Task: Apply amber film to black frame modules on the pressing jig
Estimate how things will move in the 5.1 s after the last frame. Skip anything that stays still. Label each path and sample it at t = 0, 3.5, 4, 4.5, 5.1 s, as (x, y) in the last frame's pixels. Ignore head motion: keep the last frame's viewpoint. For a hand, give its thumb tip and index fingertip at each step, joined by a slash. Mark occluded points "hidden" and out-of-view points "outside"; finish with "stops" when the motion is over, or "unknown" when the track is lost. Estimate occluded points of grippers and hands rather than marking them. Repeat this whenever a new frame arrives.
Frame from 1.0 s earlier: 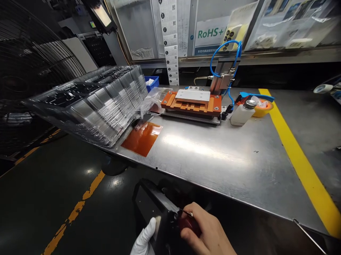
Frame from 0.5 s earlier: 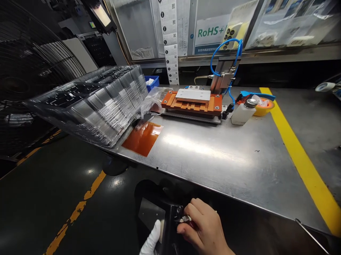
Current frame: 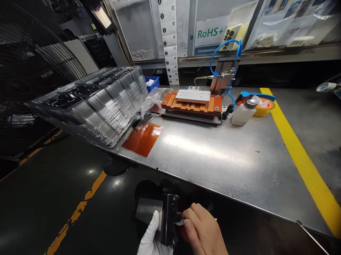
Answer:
black frame module: (156, 216) hidden hidden hidden (134, 209)
small trimming knife: (182, 222) hidden hidden (211, 213) (208, 210)

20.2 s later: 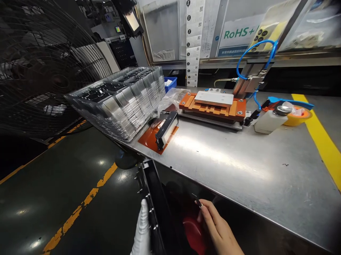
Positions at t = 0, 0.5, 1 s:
small trimming knife: (199, 203) (199, 189) (189, 204)
right hand: (202, 208)/(194, 202) (204, 194)/(195, 186) (195, 210)/(187, 200)

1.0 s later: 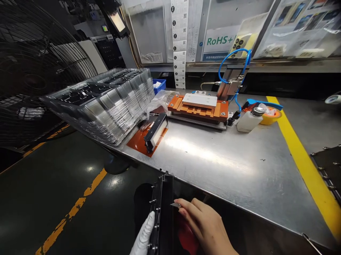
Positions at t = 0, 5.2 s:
black frame module: (163, 215) (166, 224)
left hand: (154, 220)/(154, 211) (154, 224)/(156, 204)

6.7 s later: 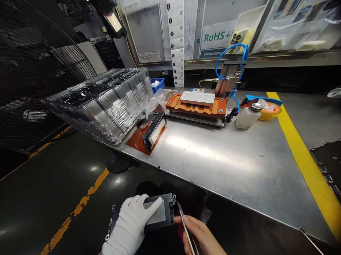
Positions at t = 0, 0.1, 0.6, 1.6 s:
small trimming knife: (186, 228) (184, 214) (192, 210) (179, 231)
left hand: (135, 216)/(158, 198) (133, 219)/(158, 198) (137, 221)/(160, 204) (134, 223)/(153, 205)
right hand: (182, 213)/(171, 220) (185, 215)/(178, 206) (190, 211)/(179, 203) (173, 224)/(170, 240)

